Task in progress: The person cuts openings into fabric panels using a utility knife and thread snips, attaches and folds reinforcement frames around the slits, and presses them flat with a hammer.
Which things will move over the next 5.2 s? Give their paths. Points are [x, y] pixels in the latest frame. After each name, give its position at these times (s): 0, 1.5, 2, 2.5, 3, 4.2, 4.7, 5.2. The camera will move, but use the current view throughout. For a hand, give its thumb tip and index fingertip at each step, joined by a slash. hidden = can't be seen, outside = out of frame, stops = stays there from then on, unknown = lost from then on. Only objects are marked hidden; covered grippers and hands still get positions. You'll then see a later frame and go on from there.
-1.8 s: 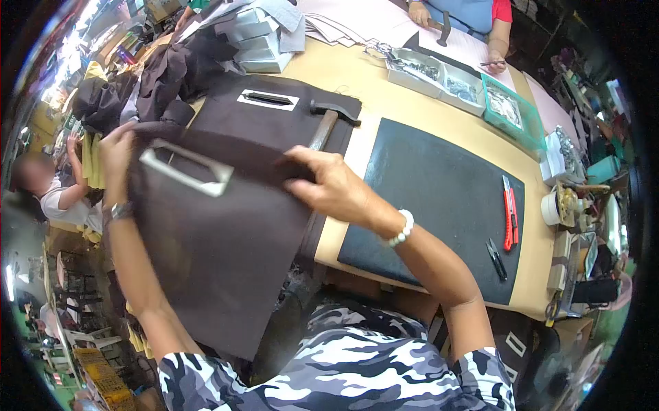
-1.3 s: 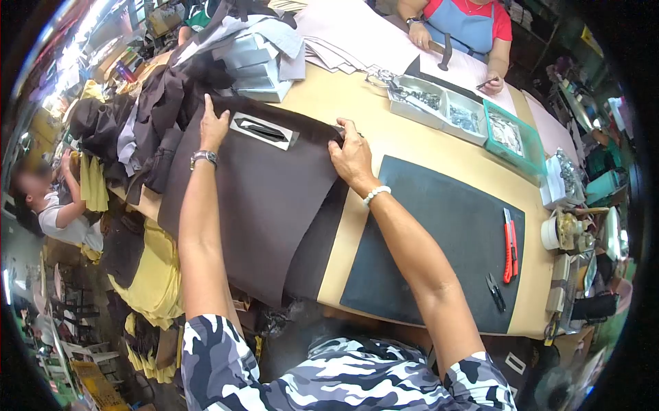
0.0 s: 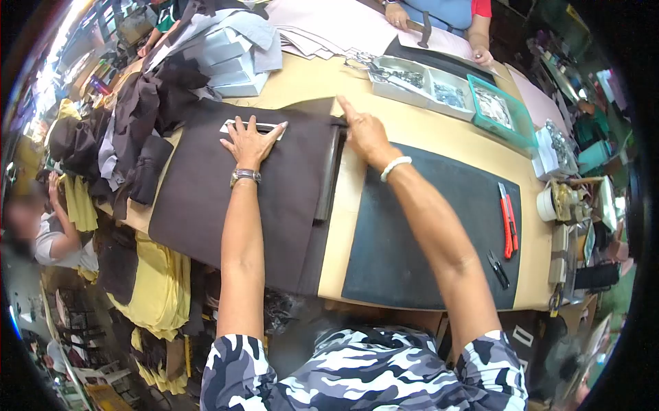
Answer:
dark brown fabric panel with white frame: [242, 195] [257, 202] stops
dark brown fabric panel with white frame: hidden [503, 380] [495, 381] outside outside [497, 301] [398, 222] [405, 235]
hammer: [329, 164] hidden [348, 156] stops
left hand: [284, 128]/[251, 117] [424, 148]/[432, 116] [513, 336]/[535, 330] [474, 403]/[498, 390] [477, 393]/[494, 391] [445, 237]/[454, 225] [349, 111]/[345, 90] [433, 239]/[432, 201]
right hand: [357, 130]/[341, 97] [510, 350]/[522, 358] [511, 389]/[511, 388] outside outside [523, 301]/[545, 272] [388, 323]/[409, 279] [399, 306]/[415, 272]

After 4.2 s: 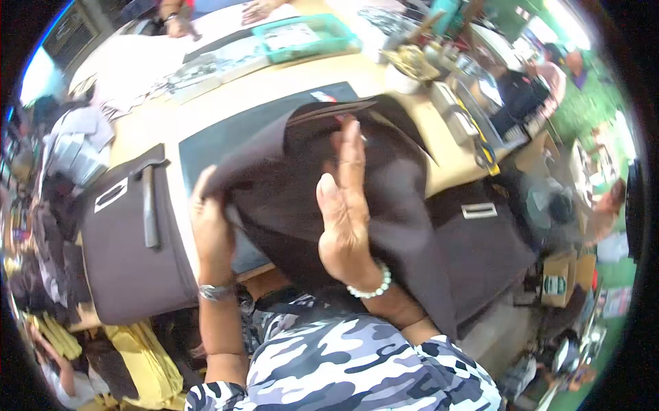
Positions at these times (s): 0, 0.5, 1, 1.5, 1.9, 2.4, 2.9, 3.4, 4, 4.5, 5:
dark brown fabric panel with white frame: [329, 200] [221, 193] [217, 201] [211, 214] [243, 201] [251, 193] [253, 207] [250, 207] [246, 207] [247, 214] [246, 217]
red utility knife: [325, 98] [325, 98] [325, 98] [325, 98] [325, 98] [325, 98] [342, 119] [273, 152] [269, 148] [253, 134] [270, 147]
black thread snips: [362, 169] [362, 169] [362, 169] [375, 168] [358, 153] [346, 178] stops
left hand: [217, 180]/[226, 164] [152, 137]/[143, 124] [252, 187]/[235, 156] [265, 254]/[261, 212] [336, 234]/[337, 196] [287, 210]/[284, 192] [272, 171]/[235, 134] unknown
right hand: [323, 180]/[351, 129] [233, 284]/[232, 235] [239, 264]/[236, 226] [377, 172]/[381, 167] [361, 160]/[359, 154] [358, 181]/[358, 172] [343, 126]/[354, 111] [284, 165]/[263, 137] [286, 161]/[264, 136] [256, 129]/[251, 125] [281, 153]/[263, 140]

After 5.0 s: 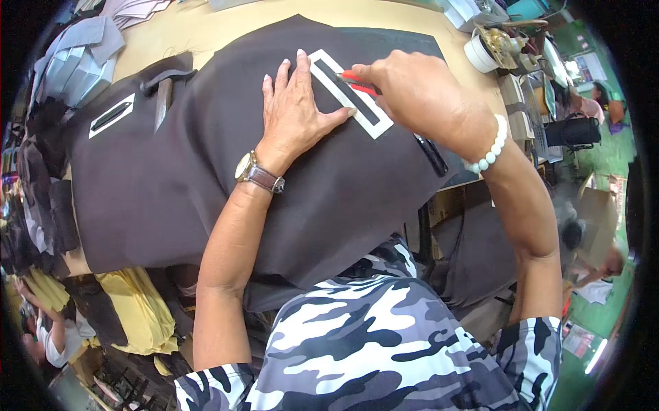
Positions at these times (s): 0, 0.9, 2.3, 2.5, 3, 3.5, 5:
dark brown fabric panel with white frame: [304, 159] [321, 148] [316, 188] [322, 190] [315, 194] [312, 193] [295, 168]
red utility knife: [360, 82] [435, 98] [434, 76] stops
black thread snips: [432, 155] [432, 155] [376, 126] [371, 126] [365, 127] [360, 119] [352, 104]
left hand: [348, 113]/[302, 55] [284, 71]/[223, 36] [330, 78]/[331, 80] [334, 78]/[336, 73] [334, 94]/[335, 84] [335, 88]/[335, 81] [324, 83]/[320, 73]
right hand: [379, 94]/[355, 71] [441, 110]/[440, 90] [381, 119]/[365, 119] [381, 119]/[367, 118] [372, 118]/[366, 117] [366, 117]/[366, 116] [362, 107]/[358, 107]

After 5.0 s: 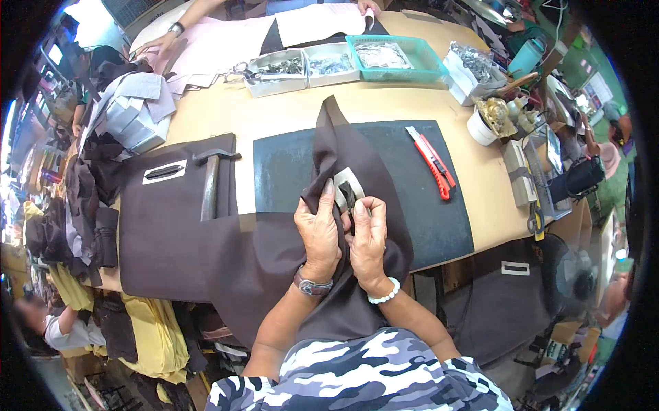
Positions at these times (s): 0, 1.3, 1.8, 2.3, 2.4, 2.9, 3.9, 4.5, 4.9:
dark brown fabric panel with white frame: [309, 247] [320, 256] [320, 257] [321, 260] [322, 261] [319, 231] [228, 193] [282, 202] [278, 205]
black thread snips: [350, 201] [364, 214] [370, 211] [377, 180] [378, 172] [395, 231] [416, 202] [376, 223] [366, 214]
left hand: [330, 185]/[329, 176] [343, 182]/[347, 175] [344, 185]/[348, 178] [348, 192]/[353, 183] [346, 190]/[352, 182] [272, 159]/[260, 142] [257, 171]/[254, 170] [334, 181]/[337, 174] [335, 188]/[337, 179]
right hand: [358, 204]/[357, 202] [369, 198]/[358, 185] [371, 202]/[362, 186] [366, 182]/[368, 176] [362, 177]/[367, 172] [375, 245]/[373, 233] [418, 203]/[407, 190] [381, 206]/[373, 206] [370, 204]/[369, 205]

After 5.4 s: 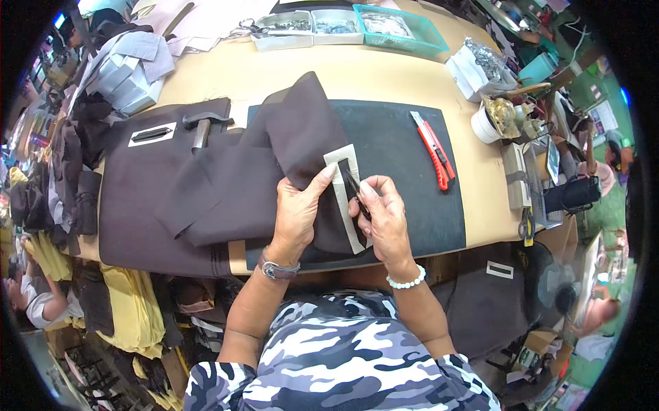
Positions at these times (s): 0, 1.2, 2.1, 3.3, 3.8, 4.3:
dark brown fabric panel with white frame: [268, 177] [269, 181] [277, 186] [275, 184] [277, 186] [280, 192]
black thread snips: [357, 193] [359, 196] [358, 201] [358, 193] [409, 204] hidden
left hand: [330, 167]/[332, 160] [331, 177]/[334, 168] [334, 178]/[332, 169] [334, 176]/[332, 167] [345, 175]/[348, 169] [351, 186]/[357, 177]
right hand: [362, 183]/[361, 186] [362, 184]/[361, 183] [367, 200]/[365, 200] [365, 190]/[363, 190] [394, 202]/[401, 186] [366, 188]/[369, 183]

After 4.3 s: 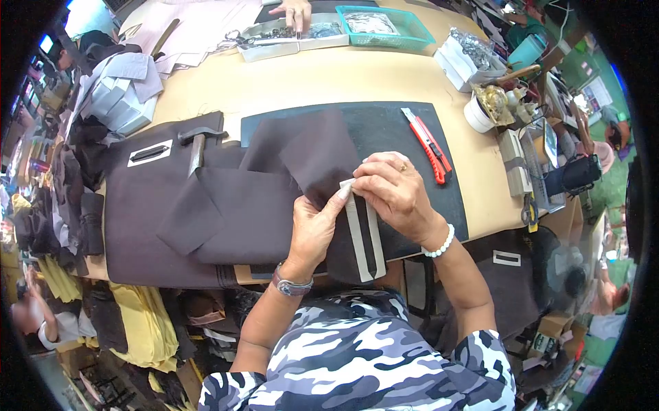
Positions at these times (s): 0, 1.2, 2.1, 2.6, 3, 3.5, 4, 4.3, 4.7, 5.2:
dark brown fabric panel with white frame: [276, 200] [271, 202] [282, 200] [277, 201] [266, 205] [262, 206] [262, 207] [263, 208] [262, 207] [171, 71]
left hand: [345, 189]/[351, 180] [340, 259]/[344, 243] [328, 222]/[335, 216] [327, 222]/[333, 216] [312, 225]/[309, 219] [295, 225]/[290, 214] [283, 226]/[278, 205] [284, 228]/[278, 205] [285, 232]/[280, 205] [323, 148]/[234, 112]
right hand: [360, 189]/[362, 184] [374, 219]/[369, 188] [386, 230]/[380, 210] [351, 212]/[356, 175] [336, 216]/[336, 175] [320, 217]/[315, 178] [305, 223]/[307, 176] [301, 218]/[314, 166] [293, 194]/[302, 147] outside

